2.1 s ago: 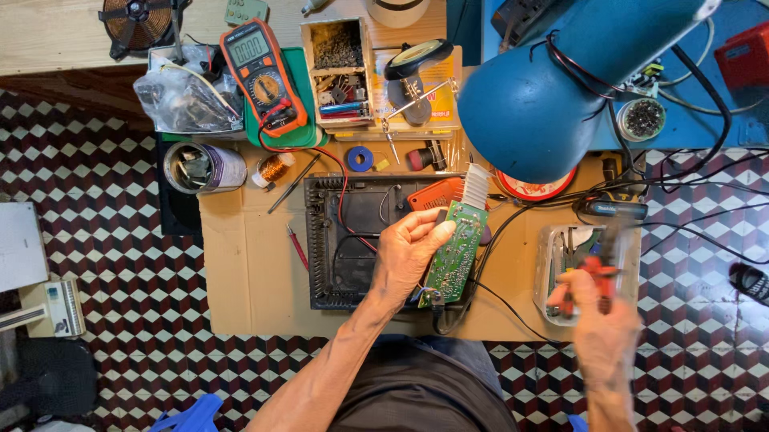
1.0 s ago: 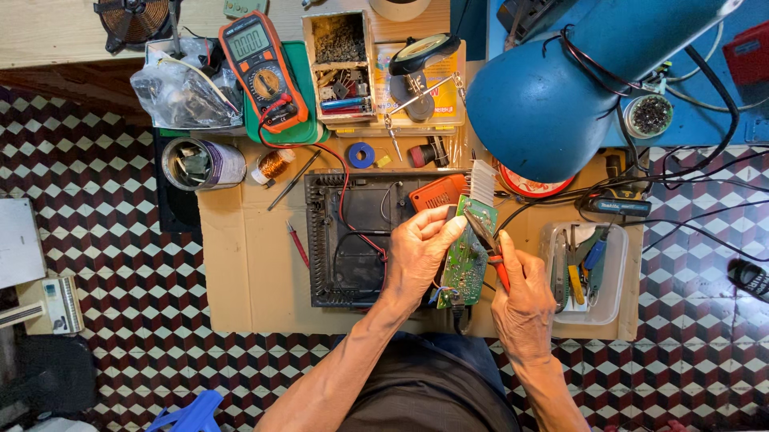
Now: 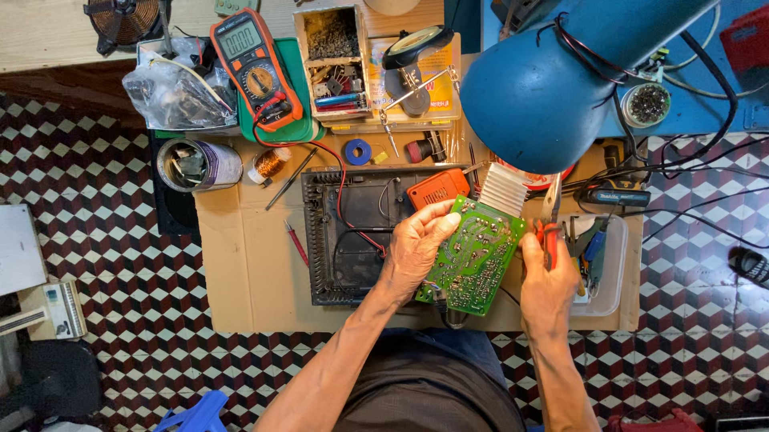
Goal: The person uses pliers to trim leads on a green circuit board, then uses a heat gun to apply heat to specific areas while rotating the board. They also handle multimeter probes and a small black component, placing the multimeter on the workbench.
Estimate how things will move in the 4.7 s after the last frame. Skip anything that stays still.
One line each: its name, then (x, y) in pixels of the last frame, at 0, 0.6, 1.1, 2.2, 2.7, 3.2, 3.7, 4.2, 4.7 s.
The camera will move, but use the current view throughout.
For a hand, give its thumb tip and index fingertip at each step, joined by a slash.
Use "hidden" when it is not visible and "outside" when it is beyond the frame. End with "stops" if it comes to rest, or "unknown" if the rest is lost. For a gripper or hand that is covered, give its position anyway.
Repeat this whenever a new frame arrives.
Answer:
red-handled needle-nose pliers: (550, 229) (522, 276) (487, 271) (482, 274) (496, 266) (488, 268) (486, 268) (486, 267) (489, 275)
left hand: (454, 218)/(464, 203) (454, 219)/(464, 205) (450, 219)/(465, 205) (449, 219)/(465, 206) (453, 221)/(461, 209) (457, 224)/(467, 209) (459, 224)/(471, 208) (454, 224)/(472, 214) (466, 241)/(476, 214)
right hand: (530, 240)/(531, 229) (519, 287)/(504, 281) (496, 284)/(476, 285) (493, 291)/(466, 286) (484, 282)/(502, 252) (472, 281)/(491, 245) stops

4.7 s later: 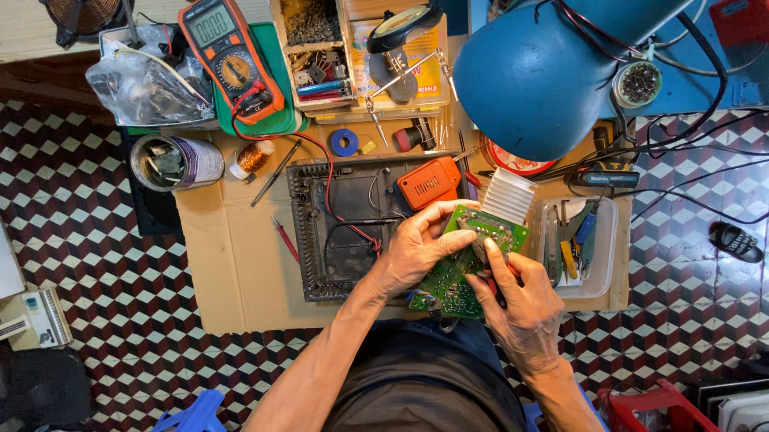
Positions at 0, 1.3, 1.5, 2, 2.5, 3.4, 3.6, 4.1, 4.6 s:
green circuit board with heatsink: (472, 258) (473, 259) (471, 259) (469, 259) (468, 261) (459, 246) (461, 243) (461, 252) (477, 251)
red-handled needle-nose pliers: (490, 270) (490, 272) (490, 273) (505, 268) (523, 272) (544, 266) (545, 263) (570, 263) hidden
left hand: (465, 237)/(475, 207) (463, 234)/(472, 214) (462, 233)/(469, 211) (460, 235)/(466, 211) (440, 218)/(460, 207) (433, 202)/(458, 202) (434, 201)/(458, 204) (437, 232)/(455, 219) (462, 247)/(467, 209)
right hand: (470, 280)/(488, 244) (470, 283)/(488, 249) (470, 281)/(488, 247) (485, 280)/(515, 243) (504, 276)/(515, 257) (520, 263)/(519, 234) (522, 260)/(519, 233) (554, 265)/(551, 254) (561, 247)/(568, 235)

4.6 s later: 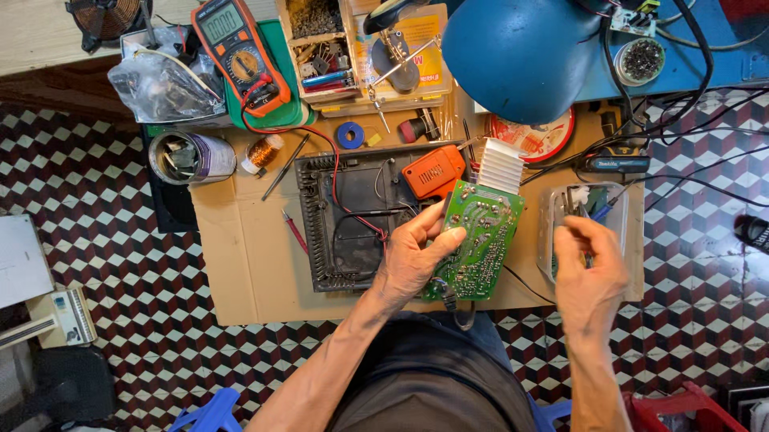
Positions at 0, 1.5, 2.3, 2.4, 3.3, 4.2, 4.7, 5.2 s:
green circuit board with heatsink: (476, 236) (401, 234) (398, 265) (392, 272) (424, 253) (473, 224) stops
orange soldering gun: (434, 172) (434, 172) (442, 176) (441, 172) outside outside outside outside
left hand: (460, 232)/(466, 197) (378, 224)/(394, 207) (383, 264)/(386, 241) (378, 272)/(382, 250) (405, 245)/(410, 230) (456, 215)/(449, 197) stops
right hand: (564, 236)/(571, 224) (596, 218)/(575, 234) (451, 210)/(475, 177) (449, 203)/(474, 170) (642, 249)/(645, 232) (697, 127)/(711, 110) (688, 130)/(682, 141) (690, 124)/(696, 117)

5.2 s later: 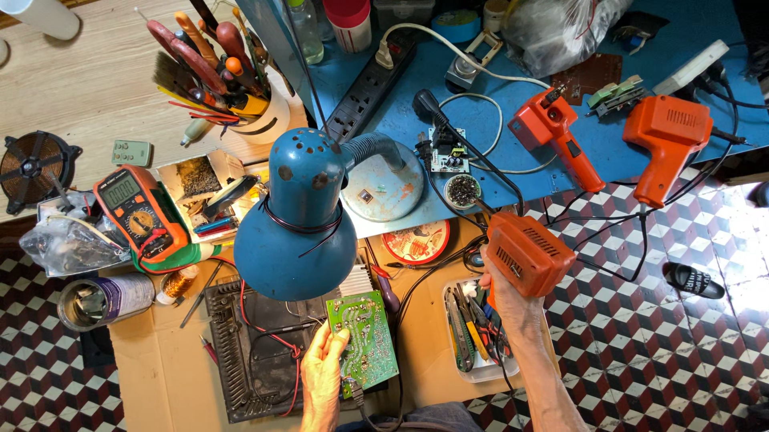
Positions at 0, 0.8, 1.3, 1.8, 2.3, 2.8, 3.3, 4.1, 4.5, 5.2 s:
green circuit board with heatsink: (363, 337) (359, 340) (356, 346) (356, 344) (357, 339) (369, 324) (359, 327) (352, 331) stops
orange soldering gun: (527, 254) (520, 259) (511, 258) (515, 260) (522, 273) (512, 339) (425, 373) (393, 380) (399, 375) (386, 387)
left hand: (343, 333)/(341, 316) (338, 335)/(329, 311) (335, 341)/(327, 316) (336, 338)/(327, 315) (336, 333)/(330, 307) (349, 322)/(347, 292) (342, 324)/(334, 291) (336, 331)/(327, 296) stops
right hand: (484, 254)/(494, 244) (481, 252)/(493, 243) (473, 254)/(480, 248) (476, 256)/(485, 247) (483, 262)/(490, 257) (477, 315)/(482, 305) (406, 356)/(410, 336) (386, 364)/(393, 351) (391, 362)/(399, 348) (382, 367)/(388, 354)

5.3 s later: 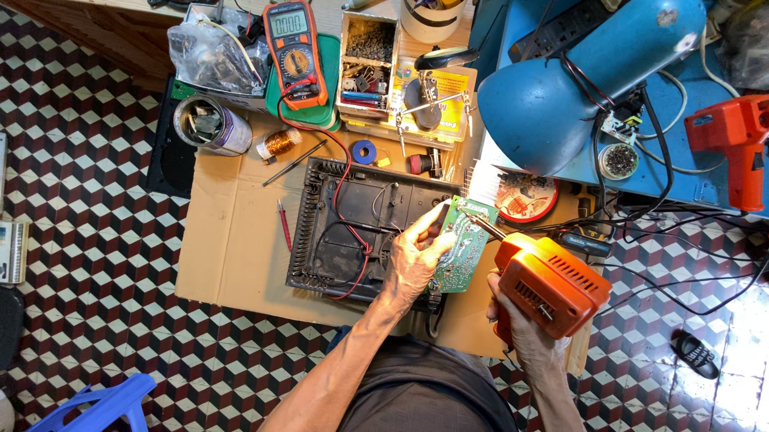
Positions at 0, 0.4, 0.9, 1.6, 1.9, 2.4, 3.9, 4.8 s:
orange soldering gun: (550, 284) (551, 285) (548, 285) (549, 287) (549, 287) (545, 285) (596, 309) (544, 273)
left hand: (452, 237)/(447, 204) (451, 238)/(446, 204) (451, 237)/(446, 203) (449, 239)/(444, 204) (448, 239)/(443, 203) (446, 233)/(442, 200) (436, 225)/(449, 215) (453, 231)/(464, 219)
right hand: (493, 282)/(495, 276) (494, 282)/(496, 278) (491, 286)/(496, 276) (492, 285)/(495, 280) (492, 288)/(496, 281) (490, 284)/(496, 277) (533, 294)/(536, 276) (493, 279)/(498, 281)

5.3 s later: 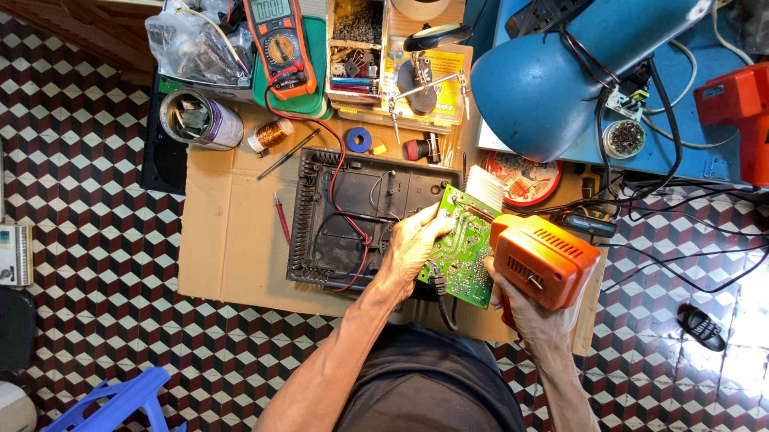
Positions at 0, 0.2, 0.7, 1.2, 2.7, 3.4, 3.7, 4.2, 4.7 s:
orange soldering gun: (543, 260) (543, 261) (542, 261) (552, 264) (694, 214) (695, 204) (695, 204) (700, 207) (700, 213)
right hand: (491, 269)/(496, 263) (491, 268)/(494, 265) (489, 269)/(495, 268) (497, 269)/(506, 258) (638, 196)/(640, 200) (639, 189)/(640, 192) (639, 186)/(639, 189) (644, 190)/(643, 192) (645, 196)/(646, 198)

